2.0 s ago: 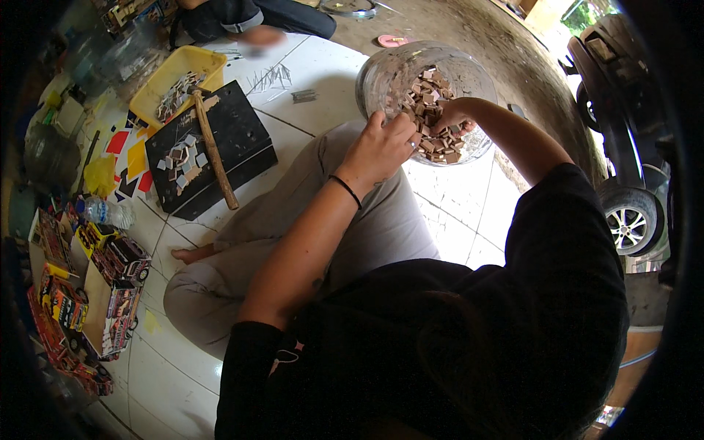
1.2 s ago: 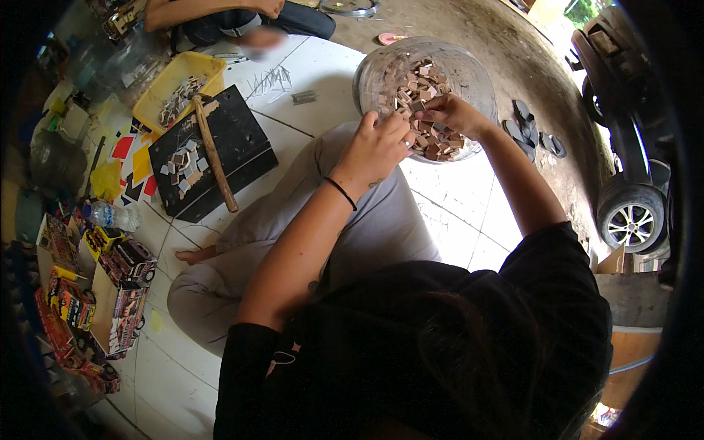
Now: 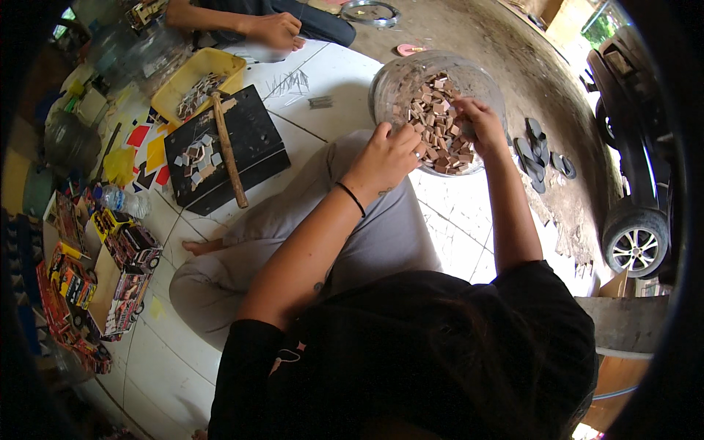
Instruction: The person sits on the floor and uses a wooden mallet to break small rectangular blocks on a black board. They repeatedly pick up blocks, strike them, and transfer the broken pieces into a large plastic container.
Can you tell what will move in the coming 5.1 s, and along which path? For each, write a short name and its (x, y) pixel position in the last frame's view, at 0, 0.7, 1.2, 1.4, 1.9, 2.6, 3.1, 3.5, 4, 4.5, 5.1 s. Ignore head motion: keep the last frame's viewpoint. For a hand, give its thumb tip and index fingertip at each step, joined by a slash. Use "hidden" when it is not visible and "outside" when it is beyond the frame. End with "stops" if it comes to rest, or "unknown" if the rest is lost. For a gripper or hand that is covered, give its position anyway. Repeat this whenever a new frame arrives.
large clear plastic container: (438, 111) (438, 112) (439, 110) (438, 110) (437, 111) (437, 114) (440, 116) (438, 115) (428, 94) (426, 61) (405, 56)
handful of small blocks: (464, 121) (457, 105) hidden hidden hidden hidden hidden hidden (474, 100) (480, 62) (455, 88)
left hand: (414, 164)/(412, 154) (414, 165)/(411, 153) (414, 165)/(412, 153) (416, 164)/(412, 153) (417, 161)/(411, 154) (417, 160)/(412, 156) (415, 159)/(414, 155) (414, 159)/(412, 154) (407, 145)/(402, 130) (431, 91)/(423, 78) (416, 43)/(408, 28)
right hand: (450, 101)/(448, 106) (448, 86)/(447, 86) (457, 134)/(459, 125) (456, 138)/(460, 126) (448, 122)/(458, 115) (456, 136)/(462, 124) (457, 147)/(458, 131) (452, 147)/(454, 137) (473, 77)/(466, 88) (495, 52)/(482, 55) (466, 77)/(456, 82)

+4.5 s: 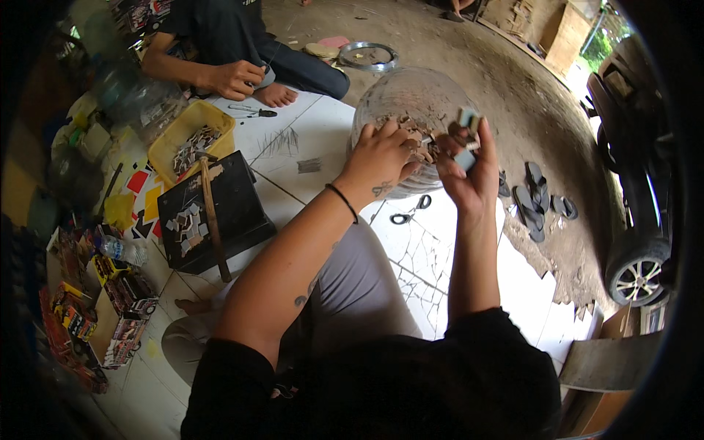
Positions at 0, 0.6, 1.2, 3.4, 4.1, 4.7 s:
large clear plastic container: (412, 126) (390, 124) (381, 128) stops
wooden-handled mallet: (212, 217) (212, 217) (212, 217) (235, 217) (236, 211) (213, 214)
handful of small blocks: (463, 139) (433, 166) hidden (174, 236) stops
left hand: (412, 167)/(405, 152) (396, 114)/(389, 93) (199, 207)/(183, 196) (180, 237)/(170, 228) (169, 220)/(161, 214) (175, 205)/(175, 202)
right hand: (483, 122)/(468, 127) (450, 151)/(437, 160) (204, 201)/(197, 211) (203, 210)/(208, 199) (191, 187)/(195, 179) (245, 262)/(233, 245)

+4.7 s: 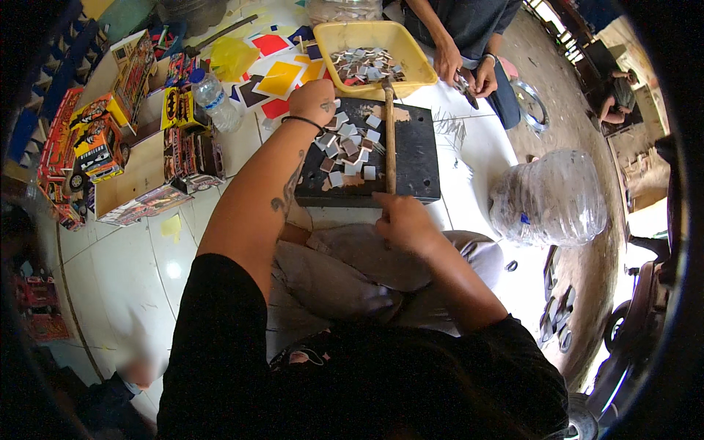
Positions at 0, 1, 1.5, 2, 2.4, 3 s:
left hand: (328, 102)/(328, 99) (366, 186)/(362, 179) (369, 184)/(361, 179) (368, 187)/(363, 182) (368, 186)/(363, 182) (373, 181)/(370, 174)
right hand: (383, 221)/(376, 194) (383, 176)/(385, 171) (381, 177)/(383, 172) (384, 172)/(387, 168) (381, 174)/(384, 170) (381, 177)/(388, 168)

